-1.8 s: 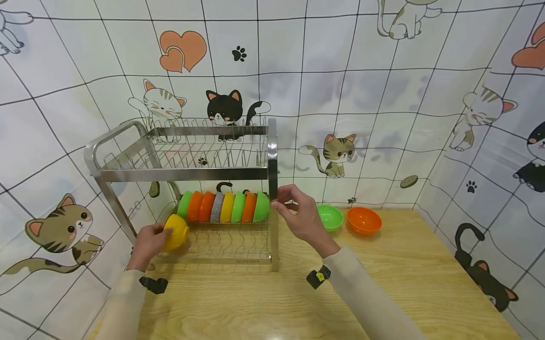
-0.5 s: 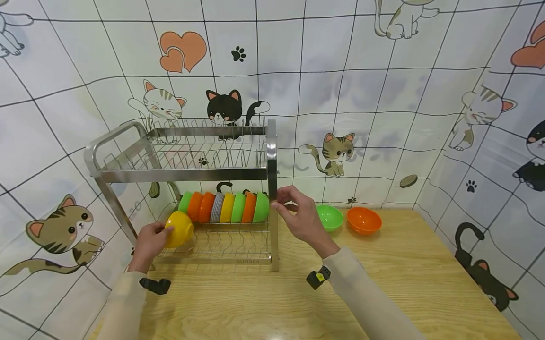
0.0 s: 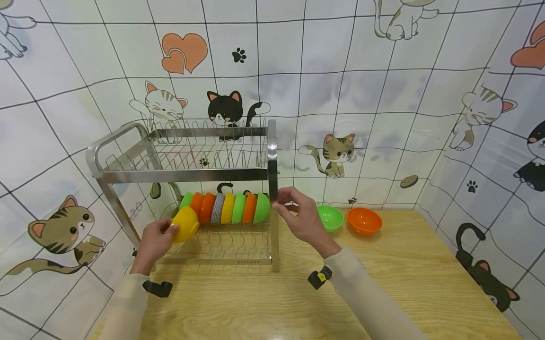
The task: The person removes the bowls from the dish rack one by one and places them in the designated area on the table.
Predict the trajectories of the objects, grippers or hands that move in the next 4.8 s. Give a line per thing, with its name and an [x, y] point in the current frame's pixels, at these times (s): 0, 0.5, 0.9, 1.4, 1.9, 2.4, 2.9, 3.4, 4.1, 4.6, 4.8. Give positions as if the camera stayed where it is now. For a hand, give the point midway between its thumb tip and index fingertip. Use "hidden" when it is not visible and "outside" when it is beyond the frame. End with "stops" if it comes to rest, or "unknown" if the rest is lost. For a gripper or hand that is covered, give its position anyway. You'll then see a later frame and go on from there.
yellow plastic bowl: [185, 225] [198, 223] [207, 225] [217, 225] [230, 229] [251, 236] [268, 243] [278, 249] [288, 248] [302, 236] [308, 232]
left hand: [181, 225] [193, 226] [203, 231] [212, 238] [225, 244] [246, 254] [262, 263] [270, 271] [284, 270] [272, 238] [268, 230]
right hand: [277, 201] [277, 201] [278, 202] [279, 203] [285, 206] [292, 222] [291, 251] [303, 268] [308, 271] [318, 260] [322, 255]

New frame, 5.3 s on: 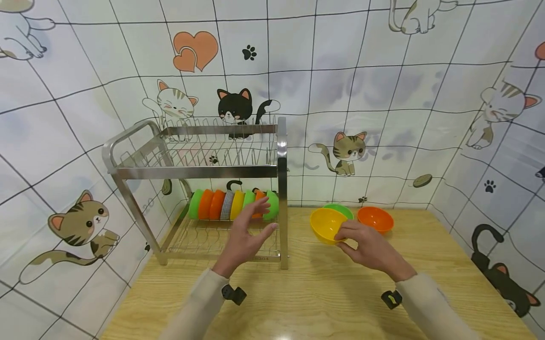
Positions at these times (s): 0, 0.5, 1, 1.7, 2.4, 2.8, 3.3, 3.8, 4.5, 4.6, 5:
yellow plastic bowl: [329, 226] [334, 224] [336, 231] [338, 239] stops
left hand: [276, 212] [286, 202] [287, 203] [286, 206] [287, 207] [287, 207] [286, 209] [288, 209] [282, 208] [278, 206] [257, 199]
right hand: [340, 247] [342, 246] [344, 252] [347, 261] [347, 262] [345, 259] [338, 247] [328, 231] [302, 207] [298, 205] [290, 196]

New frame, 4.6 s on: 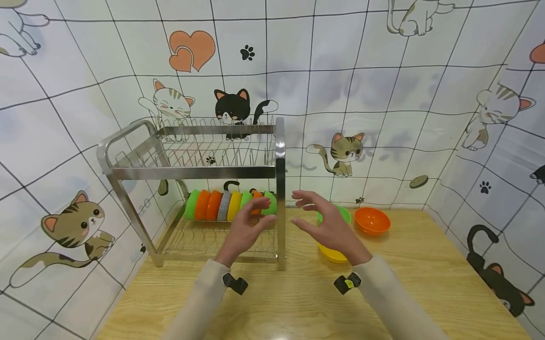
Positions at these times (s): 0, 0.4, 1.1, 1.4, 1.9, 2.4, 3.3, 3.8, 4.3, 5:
left hand: [275, 208] [254, 201] [223, 192] [209, 188] [193, 188] [193, 199] [192, 205] [190, 204] [188, 202] [182, 199]
right hand: [296, 207] [287, 198] [284, 196] stops

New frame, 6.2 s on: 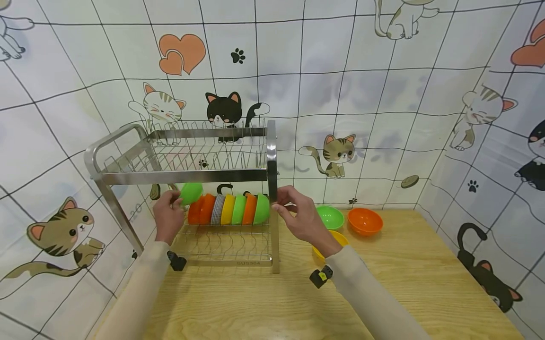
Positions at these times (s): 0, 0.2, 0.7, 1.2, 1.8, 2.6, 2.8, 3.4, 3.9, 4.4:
green plastic bowl: [192, 194] [194, 194] [203, 197] [211, 205] [224, 214] [250, 232] [258, 235] [282, 250] [289, 250] [290, 248]
left hand: [182, 196] [185, 197] [195, 204] [202, 216] [210, 230] [232, 246] [240, 251] [261, 265] [266, 266] [273, 262]
right hand: [275, 201] [275, 201] [276, 202] [276, 203] [278, 202] [290, 223] [292, 233] [302, 271] [309, 278] [311, 275]

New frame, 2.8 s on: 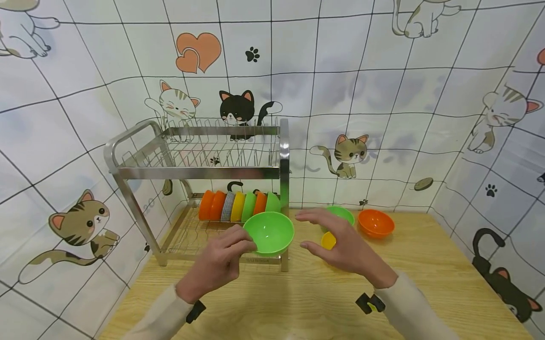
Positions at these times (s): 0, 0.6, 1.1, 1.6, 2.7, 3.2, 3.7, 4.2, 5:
green plastic bowl: [269, 233] [294, 248] [300, 248] [302, 247] [322, 224] [332, 210] [338, 201] [340, 203] [336, 211]
left hand: [251, 248] [272, 263] [277, 264] [283, 260] [275, 209] [282, 203] [287, 200] stops
right hand: [303, 232] [313, 270] [320, 277] [322, 274] [340, 249] [344, 230] [348, 219] [348, 217] [344, 225]

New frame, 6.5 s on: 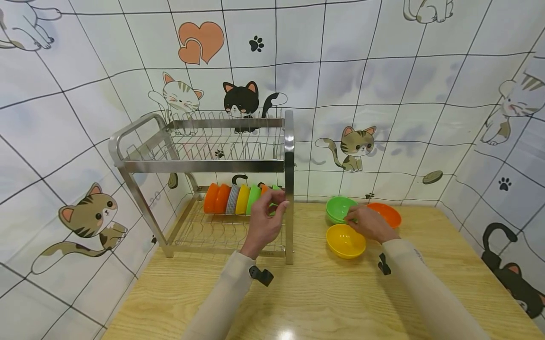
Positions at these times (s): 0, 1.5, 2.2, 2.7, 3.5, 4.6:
left hand: [292, 199] [291, 201] [287, 198] [266, 190] [231, 180] [212, 190]
right hand: [349, 224] [337, 208] [317, 203] [301, 198] [292, 192] [292, 194]

